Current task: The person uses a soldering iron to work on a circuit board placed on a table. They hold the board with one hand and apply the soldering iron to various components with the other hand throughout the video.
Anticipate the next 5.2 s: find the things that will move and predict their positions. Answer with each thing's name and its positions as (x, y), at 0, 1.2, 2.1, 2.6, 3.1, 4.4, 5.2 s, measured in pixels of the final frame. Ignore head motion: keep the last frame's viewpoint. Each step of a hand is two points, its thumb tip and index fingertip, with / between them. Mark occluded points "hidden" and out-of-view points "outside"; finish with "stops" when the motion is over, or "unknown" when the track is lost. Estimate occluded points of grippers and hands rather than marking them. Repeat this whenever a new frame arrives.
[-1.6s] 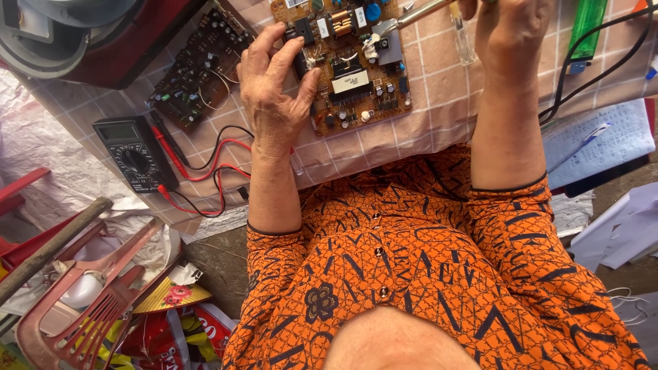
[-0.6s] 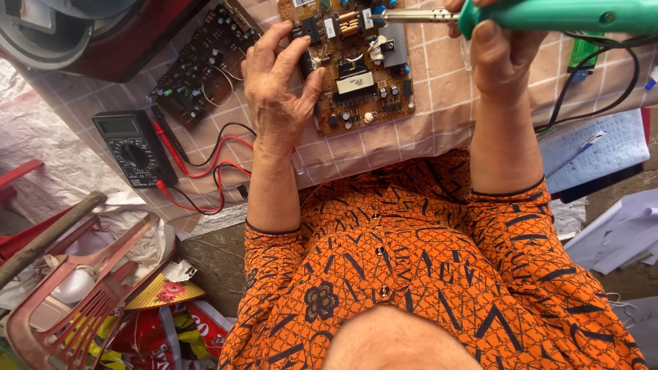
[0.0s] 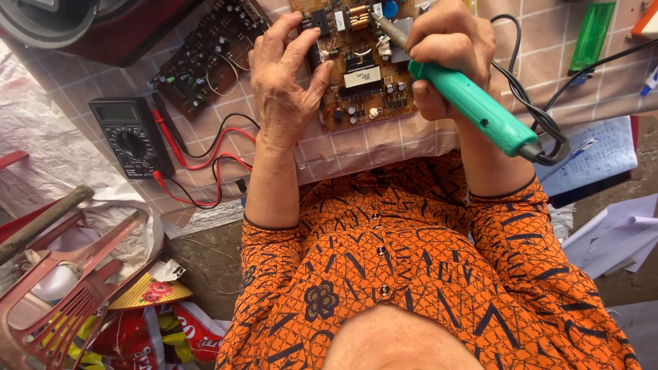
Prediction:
green-handled soldering iron: (463, 95) (479, 80) (487, 69) (468, 78) (477, 65) (518, 41) (509, 49)
right hand: (418, 83)/(415, 56) (436, 78)/(429, 56) (439, 67)/(434, 45) (416, 77)/(412, 56) (423, 62)/(418, 42) (476, 43)/(472, 22) (453, 50)/(445, 28)

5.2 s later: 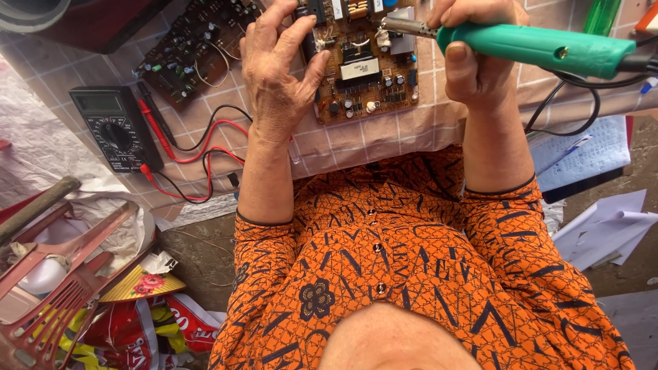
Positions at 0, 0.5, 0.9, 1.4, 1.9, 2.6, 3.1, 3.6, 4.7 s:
green-handled soldering iron: (514, 43) (514, 37) (502, 53) (483, 75) (474, 69) (491, 63) (505, 60) (520, 46) (521, 41)
right hand: (457, 43)/(448, 19) (459, 37)/(454, 14) (443, 48)/(438, 29) (432, 67)/(431, 50) (422, 66)/(417, 47) (439, 57)/(434, 37) (450, 53)/(443, 38) (473, 43)/(466, 23) (474, 40)/(475, 15)

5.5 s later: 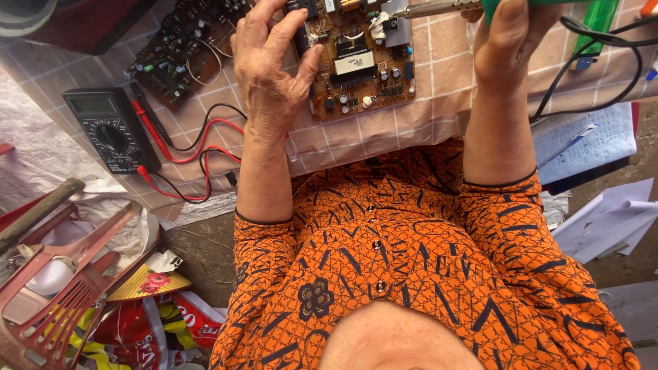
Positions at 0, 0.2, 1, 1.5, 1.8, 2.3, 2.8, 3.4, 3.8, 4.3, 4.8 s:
green-handled soldering iron: (479, 12) (470, 8) (470, 76) (495, 19) (493, 14) (483, 27) (438, 49) (367, 97) (358, 45) outside outside
left hand: (321, 42)/(302, 14) (321, 43)/(305, 15) (327, 46)/(309, 14) (331, 44)/(311, 17) (328, 44)/(311, 19) (329, 49)/(310, 22) (319, 50)/(298, 23) (286, 83)/(267, 60) (287, 53)/(275, 37) (310, 3)/outside (321, 13)/outside

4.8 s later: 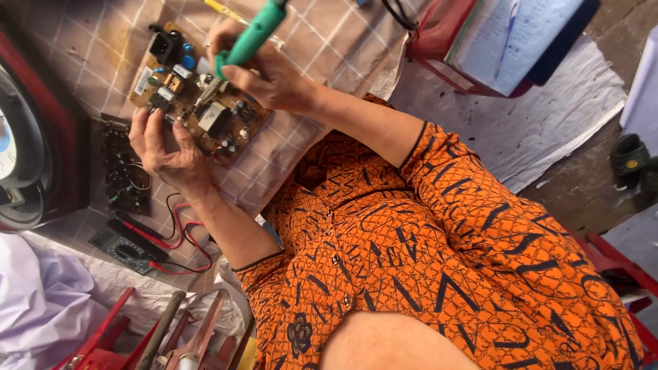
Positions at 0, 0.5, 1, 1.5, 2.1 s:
green-handled soldering iron: (242, 49) (217, 33) (166, 2) (152, 5) (139, 17)
left hand: (173, 118)/(160, 112) (176, 124)/(160, 113) (169, 133)/(154, 123) (168, 130)/(150, 120) (168, 126)/(148, 117)
right hand: (219, 70)/(214, 60) (198, 64)/(182, 53) (164, 47)/(152, 45) (149, 35)/(139, 31) (145, 56)/(116, 41)

